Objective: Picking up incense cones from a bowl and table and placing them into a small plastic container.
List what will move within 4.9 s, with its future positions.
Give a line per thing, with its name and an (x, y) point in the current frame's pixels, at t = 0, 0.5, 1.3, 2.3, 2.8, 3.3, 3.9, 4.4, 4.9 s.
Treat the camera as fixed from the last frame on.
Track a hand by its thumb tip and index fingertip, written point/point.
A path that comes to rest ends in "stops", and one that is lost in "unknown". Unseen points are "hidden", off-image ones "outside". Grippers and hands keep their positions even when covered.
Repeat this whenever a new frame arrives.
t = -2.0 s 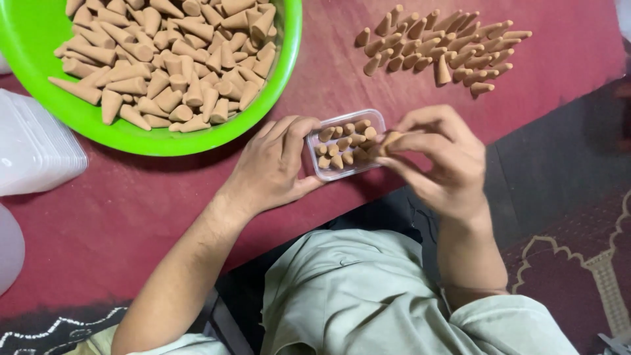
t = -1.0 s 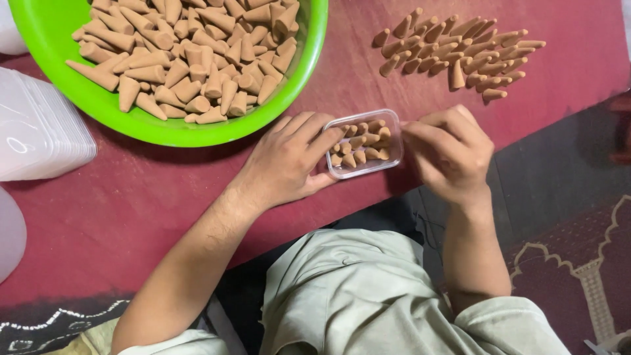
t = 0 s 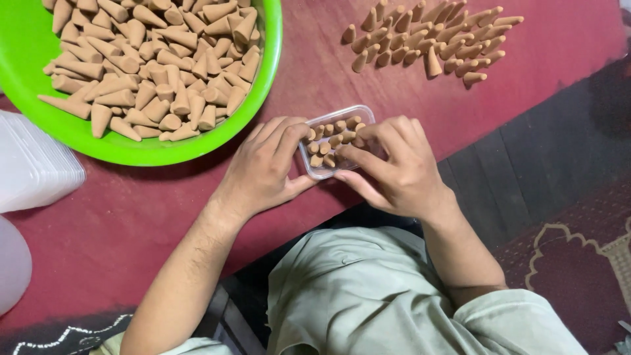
brown incense cone: (473, 78) (473, 78) (473, 78) (479, 97) (355, 118) (345, 118) (335, 118) stops
right hand: (339, 169)/(343, 152) (308, 177)/(318, 142) (407, 145)/(394, 135) (480, 95)/(485, 93) (361, 121)/(362, 112) (338, 124)/(333, 126) (347, 119)/(339, 123) (350, 119)/(343, 125) (397, 113)/(383, 112)

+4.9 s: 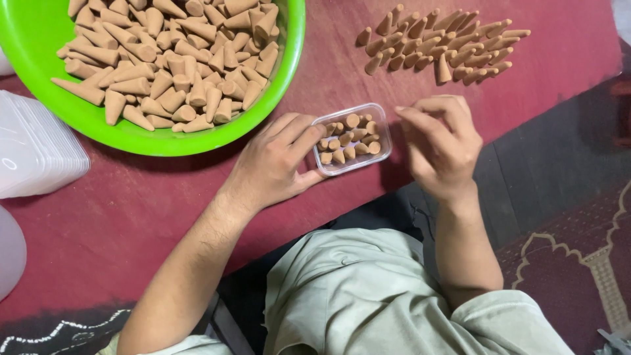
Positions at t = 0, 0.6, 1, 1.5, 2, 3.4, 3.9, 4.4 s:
brown incense cone: (472, 76) (472, 76) (473, 76) (436, 145) hidden hidden hidden hidden
brown incense cone: (443, 69) (443, 69) (443, 69) (443, 69) (443, 69) (443, 69) (385, 147) hidden
right hand: (409, 116)/(397, 115) (497, 90)/(507, 90) (472, 76)/(481, 71) (445, 138)/(449, 132) (351, 141)/(346, 141) (432, 84)/(451, 74) (390, 154)/(403, 141) (347, 138)/(336, 133)

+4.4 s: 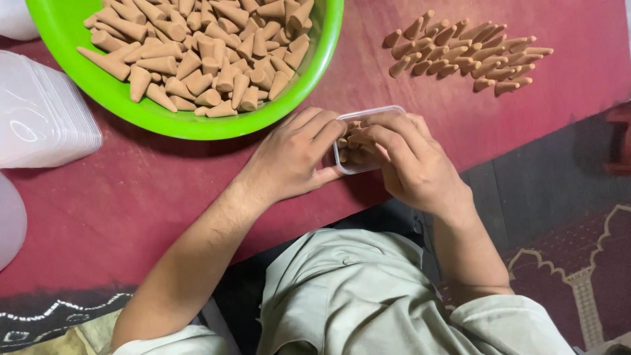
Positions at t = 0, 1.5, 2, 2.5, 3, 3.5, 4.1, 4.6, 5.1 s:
brown incense cone: (447, 71) (447, 71) (447, 71) (447, 71) (449, 68) (425, 141) (384, 125) hidden hidden
left hand: (352, 166)/(346, 129) (351, 166)/(345, 130) (351, 165)/(361, 126) (350, 165)/(359, 124) (350, 165)/(351, 114) (351, 165)/(359, 109) (351, 167)/(358, 110) (351, 166)/(367, 131) (352, 166)/(367, 132)
right hand: (373, 137)/(364, 131) (372, 134)/(358, 136) (368, 169)/(373, 139) (383, 168)/(388, 137) (442, 64)/(451, 56) (434, 135)/(435, 128) (396, 125)/(396, 122) (383, 121)/(382, 120) (385, 123)/(382, 118)

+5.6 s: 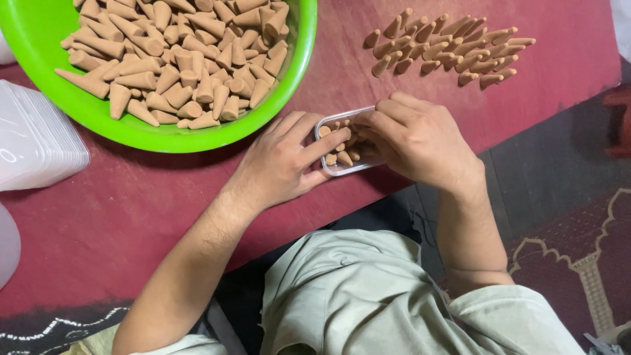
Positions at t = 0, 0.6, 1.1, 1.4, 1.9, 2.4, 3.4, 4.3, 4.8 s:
brown incense cone: hidden (414, 130) (385, 144) (369, 149) (365, 156) stops
brown incense cone: (429, 68) (429, 68) (429, 68) (429, 68) (429, 68) (429, 68) (339, 160) stops
left hand: (341, 167)/(351, 133) (341, 168)/(350, 131) (341, 167)/(350, 130) (341, 167)/(349, 131) (343, 168)/(352, 130) (336, 166)/(344, 132) (338, 163)/(346, 131) (330, 165)/(345, 131) (345, 168)/(334, 98)
right hand: (366, 127)/(366, 121) (408, 136)/(407, 126) (388, 146)/(387, 141) (377, 150)/(372, 146) (366, 163)/(373, 164) (439, 81)/(451, 62) (364, 165)/(353, 150) (402, 143)/(398, 132) (444, 112)/(445, 102)

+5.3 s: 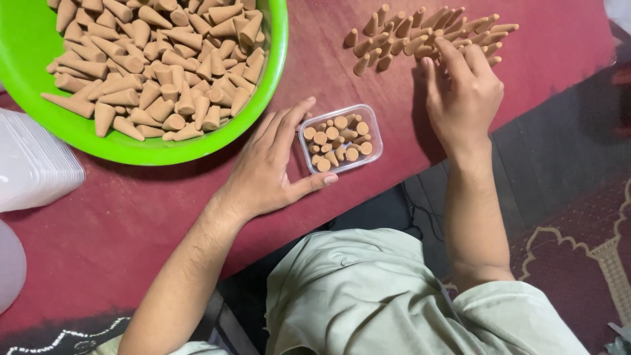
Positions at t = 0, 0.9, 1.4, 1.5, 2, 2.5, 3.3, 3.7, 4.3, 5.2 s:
brown incense cone: (424, 53) (357, 142) (355, 145) (354, 144) hidden hidden hidden hidden hidden hidden
brown incense cone: (433, 56) (433, 56) (433, 56) (433, 56) (433, 56) (428, 58) (420, 62) (373, 149) (347, 146) (346, 145)
left hand: (336, 179)/(312, 101) (336, 177)/(326, 132) (333, 177)/(321, 137) stops
right hand: (429, 55)/(439, 41) (371, 144)/(370, 137) (377, 146)/(359, 142) (376, 147)/(361, 145) (410, 71)/(412, 60) (408, 44)/(415, 38) (424, 53)/(420, 43) (382, 149)/(392, 144) (346, 154)/(352, 146) (429, 78)/(443, 78)

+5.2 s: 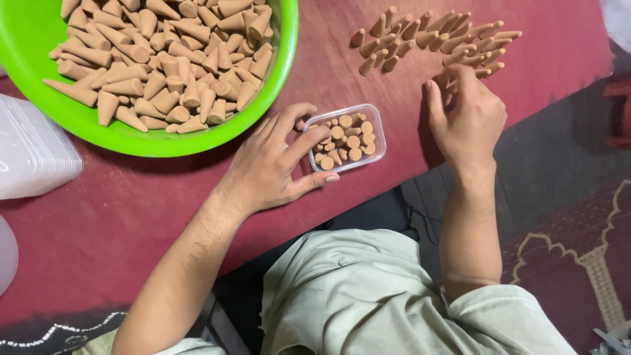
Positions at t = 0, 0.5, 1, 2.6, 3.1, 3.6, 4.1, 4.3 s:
brown incense cone: (442, 81) (428, 108) (338, 133) hidden hidden hidden hidden hidden
pale tan incense cone: hidden hidden hidden hidden hidden outside (441, 133) (440, 140)
right hand: (432, 80)/(446, 80) (429, 109)/(440, 113) (352, 136)/(356, 133) unknown

